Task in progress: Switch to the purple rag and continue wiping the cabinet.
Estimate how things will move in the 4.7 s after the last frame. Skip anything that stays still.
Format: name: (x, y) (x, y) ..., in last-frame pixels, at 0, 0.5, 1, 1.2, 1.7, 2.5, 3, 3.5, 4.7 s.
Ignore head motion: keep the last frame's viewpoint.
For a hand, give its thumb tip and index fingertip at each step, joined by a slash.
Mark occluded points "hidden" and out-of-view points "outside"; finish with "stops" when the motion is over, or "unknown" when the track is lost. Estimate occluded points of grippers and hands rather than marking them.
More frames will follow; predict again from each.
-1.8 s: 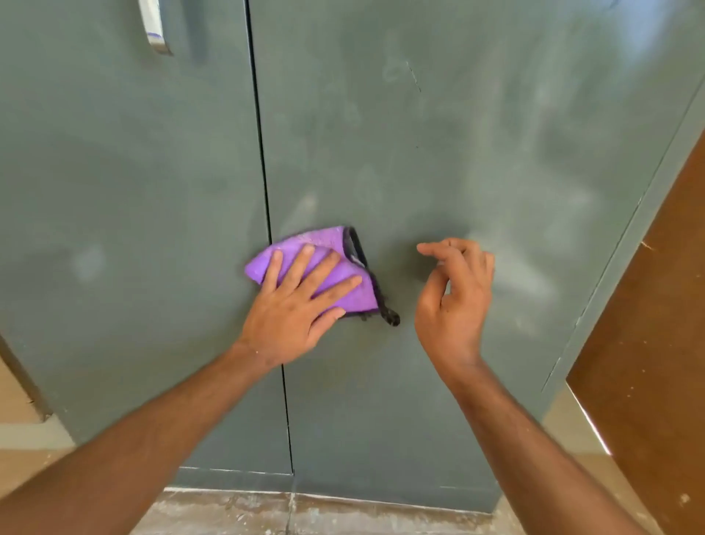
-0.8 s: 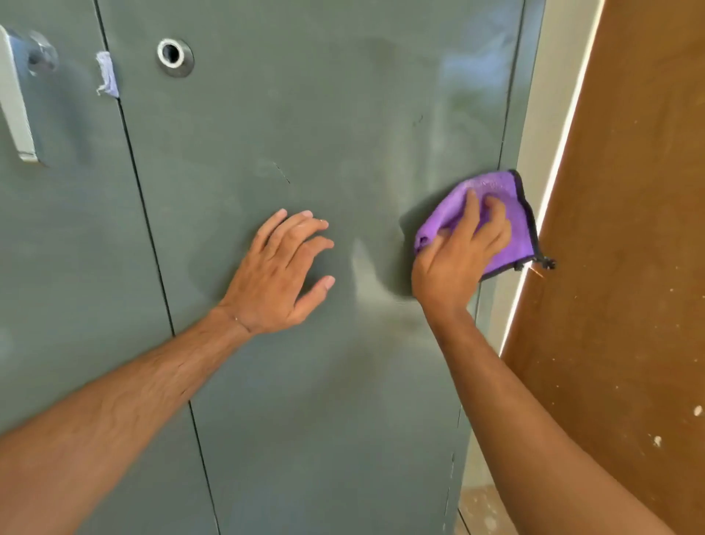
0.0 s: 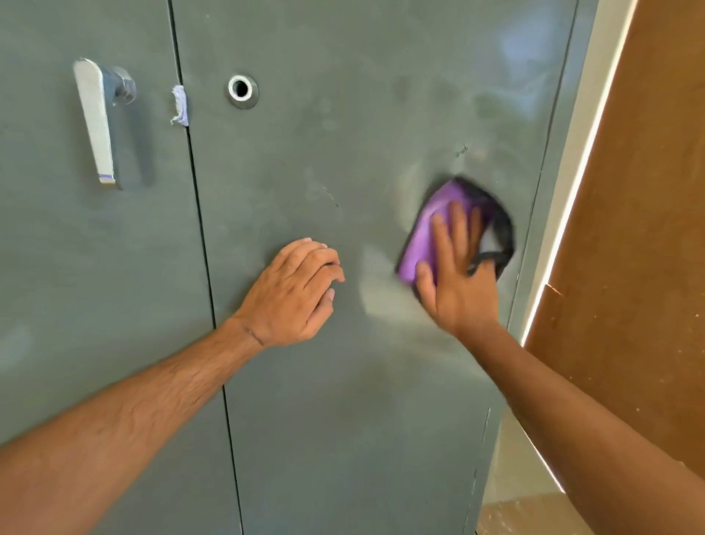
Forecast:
purple rag with black trim: (457, 234) (472, 165) (390, 151) (246, 226) (245, 202) outside outside outside (53, 120)
left hand: (327, 285)/(334, 271) (244, 263)/(237, 253) (197, 252)/(188, 241) (214, 260)/(216, 241) (284, 206)/(243, 168) (9, 196)/outside outside outside (122, 157)/(93, 85)
right hand: (422, 258)/(442, 214) (428, 177)/(462, 133) (336, 171)/(362, 121) (225, 275)/(214, 240) (318, 185)/(301, 160) (100, 121)/(102, 60) (94, 124)/(87, 47) (93, 128)/(88, 50) (179, 94)/(174, 55)

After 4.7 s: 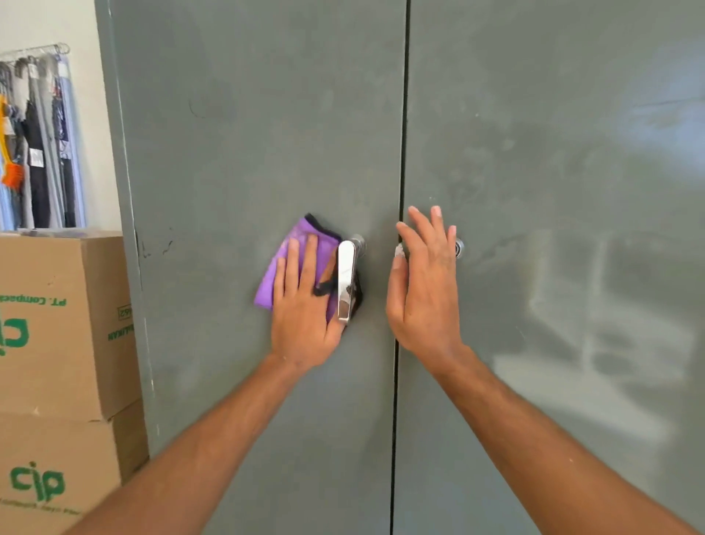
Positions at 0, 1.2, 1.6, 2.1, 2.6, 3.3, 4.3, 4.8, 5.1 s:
purple rag with black trim: (308, 270) (342, 333) (434, 321) (489, 285) (526, 222) outside (441, 282) (551, 166) (519, 178)
left hand: (343, 292)/(337, 245) (338, 328)/(340, 318) (465, 370)/(442, 297) (469, 285)/(444, 242) (445, 251)/(446, 209) (451, 260)/(448, 213) (359, 236)/(360, 217) (377, 242)/(371, 211) (400, 258)/(402, 217)
right hand: (405, 258)/(403, 228) (420, 341)/(418, 336) (418, 315)/(414, 345) (529, 269)/(545, 238) (473, 240)/(506, 200) outside (452, 326)/(413, 287) (509, 178)/(545, 135) (477, 204)/(493, 157)

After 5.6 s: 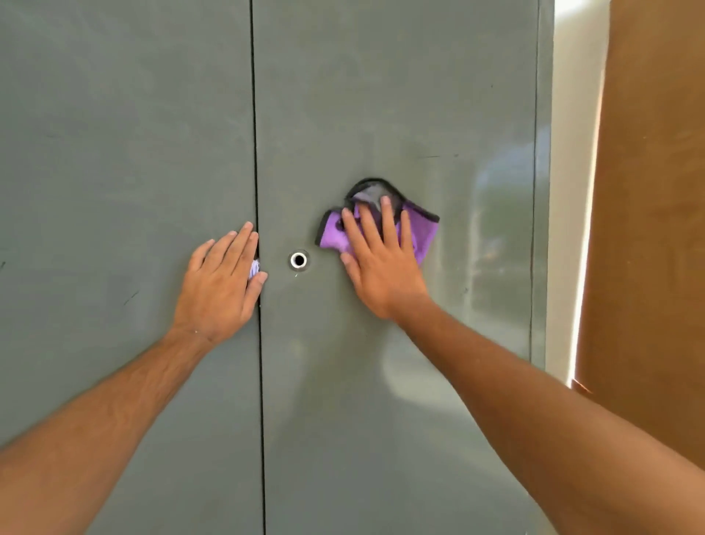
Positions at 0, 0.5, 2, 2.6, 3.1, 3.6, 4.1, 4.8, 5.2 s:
purple rag with black trim: (378, 223) (473, 208) (538, 137) (324, 86) (258, 114) (118, 156) (128, 123) (23, 211) (49, 193)
left hand: (257, 267)/(245, 233) (256, 269)/(244, 236) (266, 227)/(252, 196) (249, 197)/(249, 189) (284, 122)/(261, 114) (154, 163)/(113, 161) (173, 144)/(133, 128) (63, 216)/(30, 223) unknown
right hand: (348, 250)/(354, 212) (433, 211)/(461, 182) (500, 123)/(547, 116) (285, 106)/(306, 71) (297, 123)/(285, 114) (279, 107)/(273, 83) (267, 111)/(265, 82) (168, 76)/(153, 55) (173, 84)/(158, 65)

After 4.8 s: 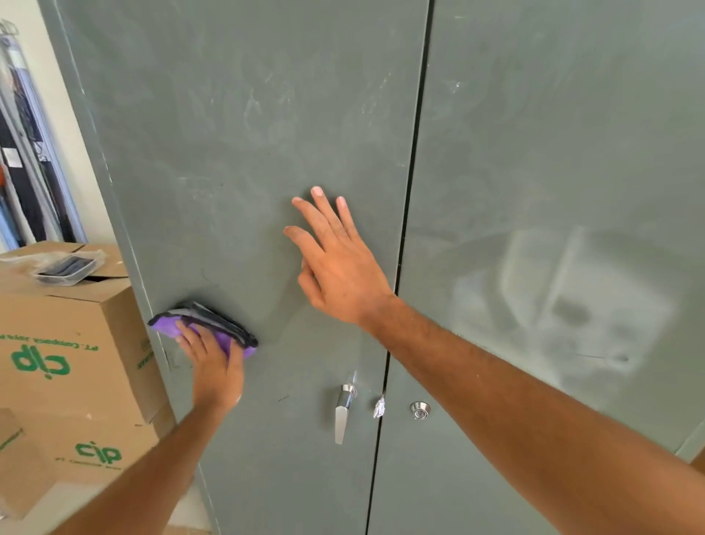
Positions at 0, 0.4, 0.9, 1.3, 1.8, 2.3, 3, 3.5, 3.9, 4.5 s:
purple rag with black trim: (204, 330) (219, 319) (240, 304) (258, 292) (281, 252) (354, 185) (433, 244) (577, 255) (625, 277) outside
right hand: (319, 264)/(302, 231) (320, 259)/(305, 231) (320, 260)/(303, 232) (339, 234)/(312, 215) (298, 253)/(292, 244) (332, 203)/(343, 175) (429, 252)/(411, 226) (582, 260)/(553, 237) (629, 288)/(606, 260) outside

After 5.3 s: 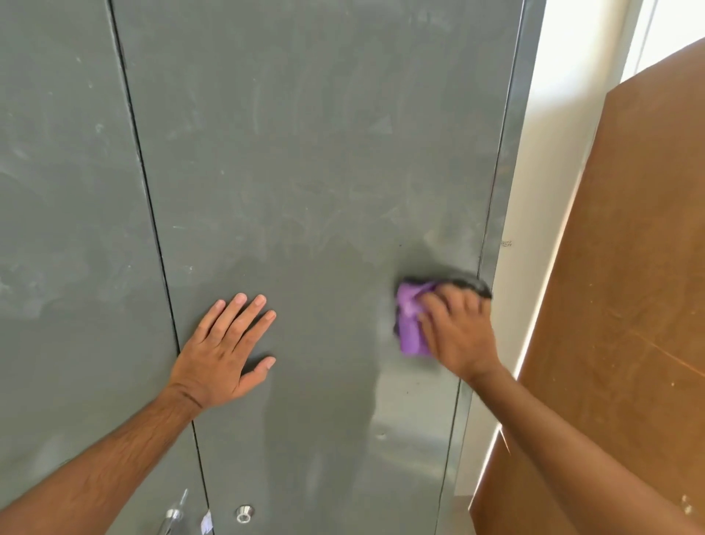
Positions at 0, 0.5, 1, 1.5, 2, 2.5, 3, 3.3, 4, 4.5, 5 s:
purple rag with black trim: (437, 314) (437, 203) (418, 190) (341, 139) (200, 168) (173, 142) (141, 204) outside outside outside outside
left hand: (270, 348)/(266, 303) (271, 348)/(268, 305) (270, 348)/(268, 304) (254, 335)/(254, 304) (205, 248)/(203, 218) (222, 177)/(198, 129) (169, 254)/(166, 235) outside outside outside outside
right hand: (420, 307)/(425, 294) (413, 208)/(425, 179) (395, 189)/(404, 164) (312, 146)/(323, 118) (187, 179)/(175, 145) (254, 149)/(240, 127) (259, 163)/(237, 125) (166, 174)/(149, 131) (88, 153)/(98, 120) stops

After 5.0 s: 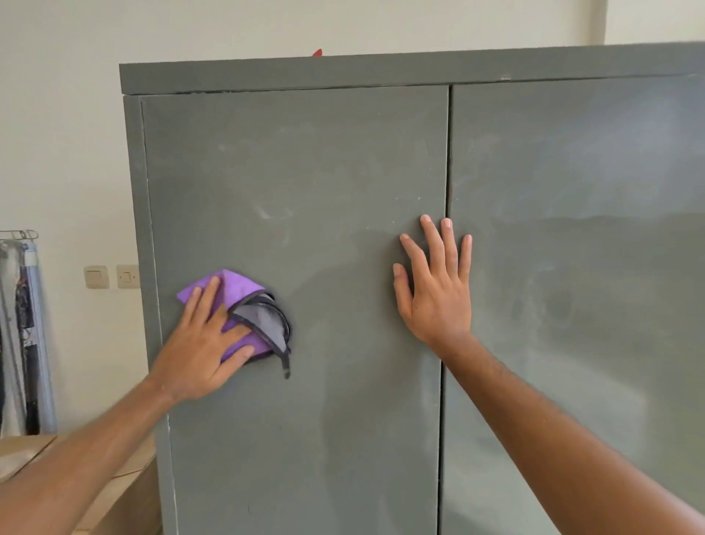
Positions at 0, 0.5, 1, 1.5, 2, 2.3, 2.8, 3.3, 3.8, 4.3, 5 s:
purple rag with black trim: (237, 315) (304, 247) (411, 245) (432, 212) (481, 204) (645, 195) (691, 212) outside outside outside (466, 110)
left hand: (257, 341)/(254, 318) (279, 253)/(268, 228) (282, 259)/(255, 205) (374, 243)/(355, 193) (399, 252)/(375, 196) (409, 241)/(378, 193) (521, 252)/(506, 192) (523, 253)/(506, 192) (525, 253)/(505, 193) (525, 255)/(505, 193) (420, 224)/(409, 195)
right hand: (404, 261)/(410, 236) (303, 240)/(304, 209) (390, 241)/(431, 205) (410, 214)/(440, 171) (487, 225)/(466, 182) (619, 204)/(640, 165) (656, 220)/(673, 188) outside outside outside (446, 133)/(447, 92)

